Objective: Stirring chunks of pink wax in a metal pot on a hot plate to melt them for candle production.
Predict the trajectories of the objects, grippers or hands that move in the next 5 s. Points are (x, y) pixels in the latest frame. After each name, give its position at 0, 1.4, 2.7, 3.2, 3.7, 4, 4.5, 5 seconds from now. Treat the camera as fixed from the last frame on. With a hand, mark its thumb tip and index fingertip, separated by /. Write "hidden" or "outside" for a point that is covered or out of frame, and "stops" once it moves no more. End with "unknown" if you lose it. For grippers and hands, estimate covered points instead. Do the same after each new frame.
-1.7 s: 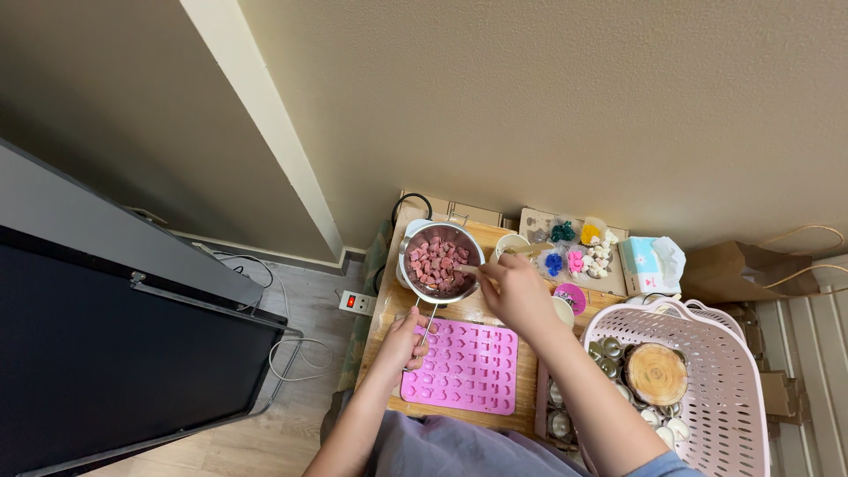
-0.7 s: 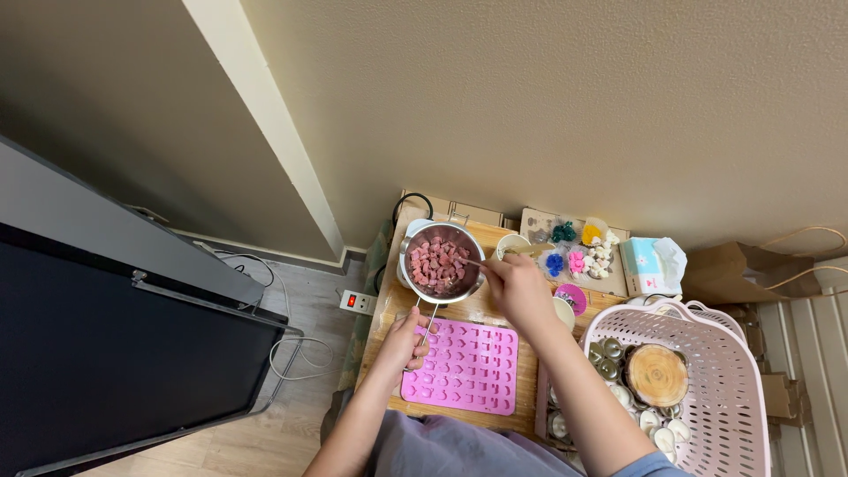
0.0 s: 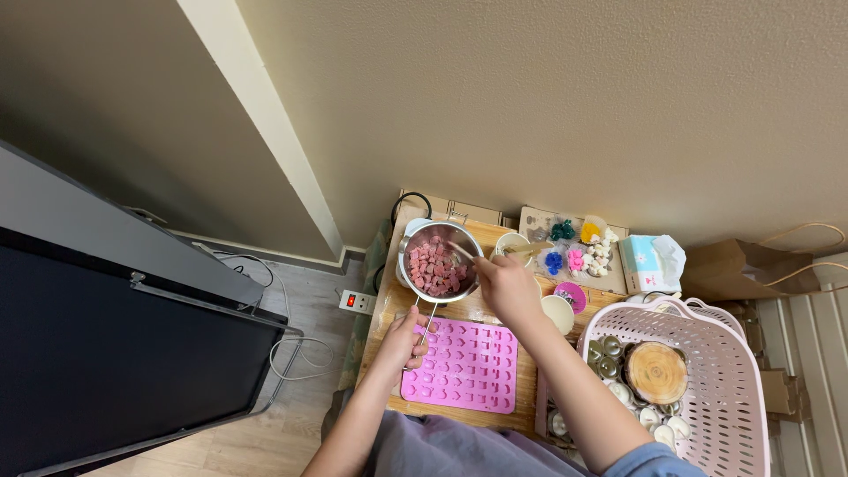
flat wooden stirring stick: (462, 252) (435, 277) (457, 285) (468, 280) (452, 287) (465, 275) (446, 278) (451, 293)
right hand: (477, 271)/(477, 263) (451, 288)/(446, 278) (483, 289)/(482, 279) (493, 290)/(490, 283) (468, 296)/(469, 292) (481, 286)/(482, 283) (465, 293)/(463, 289) (469, 300)/(469, 297)

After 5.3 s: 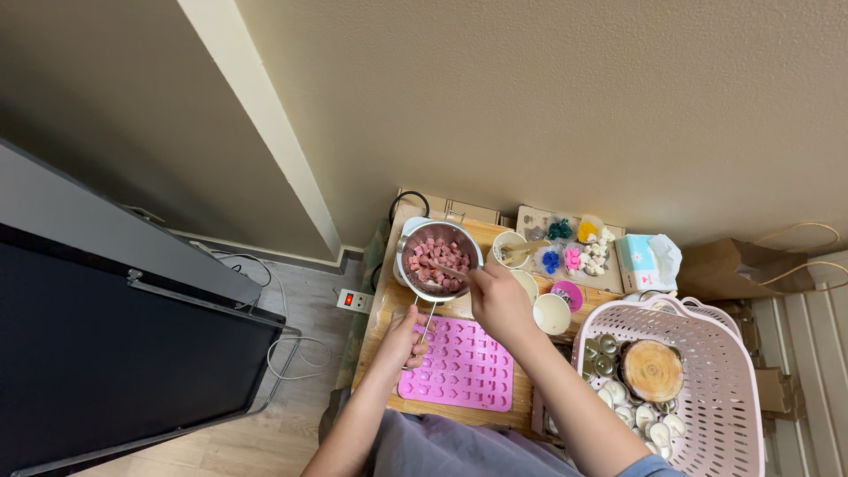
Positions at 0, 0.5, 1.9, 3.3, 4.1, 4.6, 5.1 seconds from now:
flat wooden stirring stick: (449, 270) (447, 276) (459, 262) (454, 273) (442, 287) (433, 270) (435, 279)
right hand: (468, 282)/(469, 281) (469, 285)/(469, 282) (481, 279)/(482, 276) (477, 283)/(477, 282) (461, 294)/(462, 294) (451, 279)/(450, 275) (455, 287)/(454, 286)

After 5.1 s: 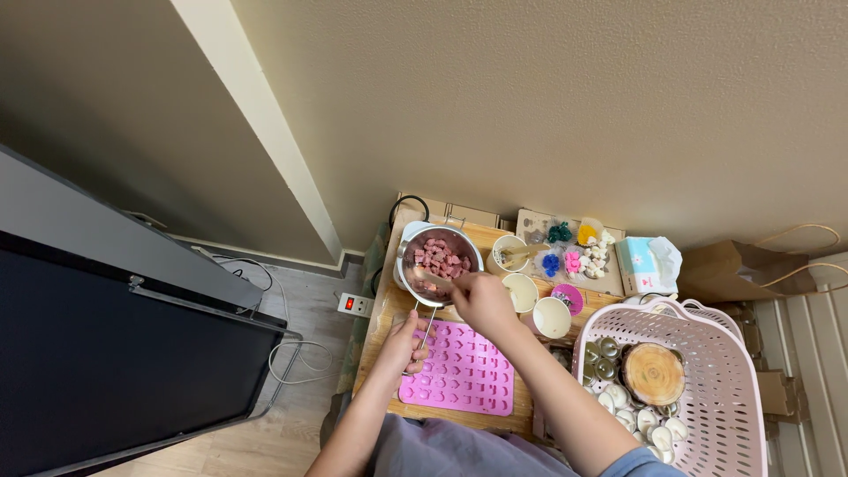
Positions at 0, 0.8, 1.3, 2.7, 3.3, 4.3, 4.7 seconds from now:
flat wooden stirring stick: (436, 281) (454, 281) (460, 274) (470, 271) (458, 286) (473, 285) (472, 267)
right hand: (456, 289)/(454, 288) (477, 291)/(475, 289) (482, 289)/(481, 286) (485, 288)/(488, 291) (476, 286)/(476, 286) (488, 284)/(487, 278) (491, 275)/(482, 267)

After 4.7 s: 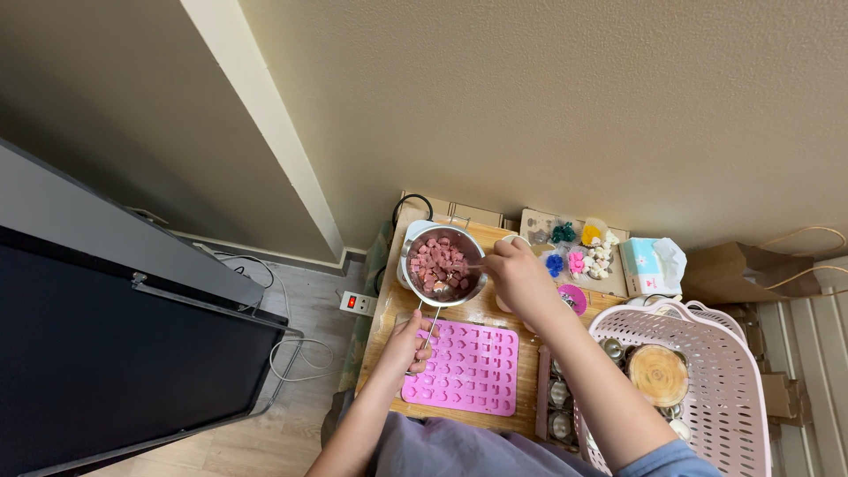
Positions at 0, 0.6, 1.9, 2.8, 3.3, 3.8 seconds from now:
flat wooden stirring stick: (474, 266) (458, 264) (464, 279) (464, 246) (447, 255) (461, 263)
right hand: (493, 274)/(484, 266) (484, 271)/(475, 265) (483, 285)/(480, 279) (485, 258)/(483, 254) (469, 270)/(462, 262) (481, 279)/(476, 277)

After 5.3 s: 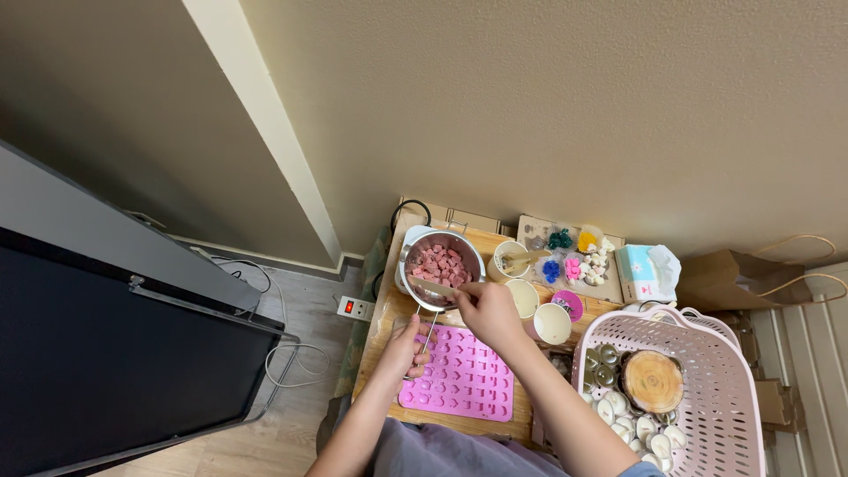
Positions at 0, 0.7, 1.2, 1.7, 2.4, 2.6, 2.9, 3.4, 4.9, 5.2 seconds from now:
flat wooden stirring stick: (435, 288) (458, 275) (451, 286) (455, 283) (456, 281) (454, 283) (456, 279) (457, 282) (453, 274) (458, 279)
right hand: (457, 294)/(457, 292) (481, 296)/(476, 291) (472, 300)/(472, 298) (473, 300)/(475, 300) (476, 298)/(477, 297) (472, 298)/(476, 301) (475, 292)/(475, 293) (478, 299)/(478, 300) (473, 294)/(473, 295) (478, 295)/(480, 298)

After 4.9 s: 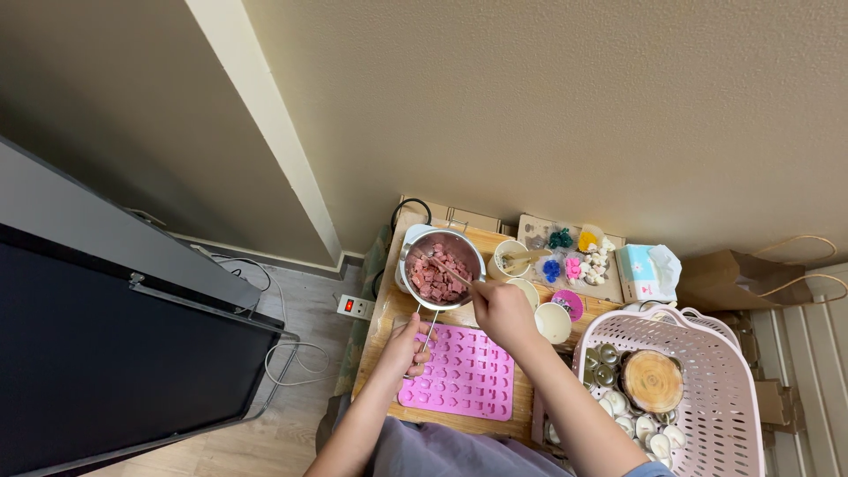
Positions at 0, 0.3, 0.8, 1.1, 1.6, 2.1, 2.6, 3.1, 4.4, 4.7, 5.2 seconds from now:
right hand: (473, 293)/(474, 294) (479, 294)/(480, 297) (478, 295)/(479, 297) (476, 297)/(478, 299) (480, 283)/(481, 287) (478, 282)/(478, 282) (471, 294)/(474, 296) (484, 282)/(482, 280) (474, 272)/(477, 268) (469, 285)/(472, 282) (468, 288)/(471, 284)

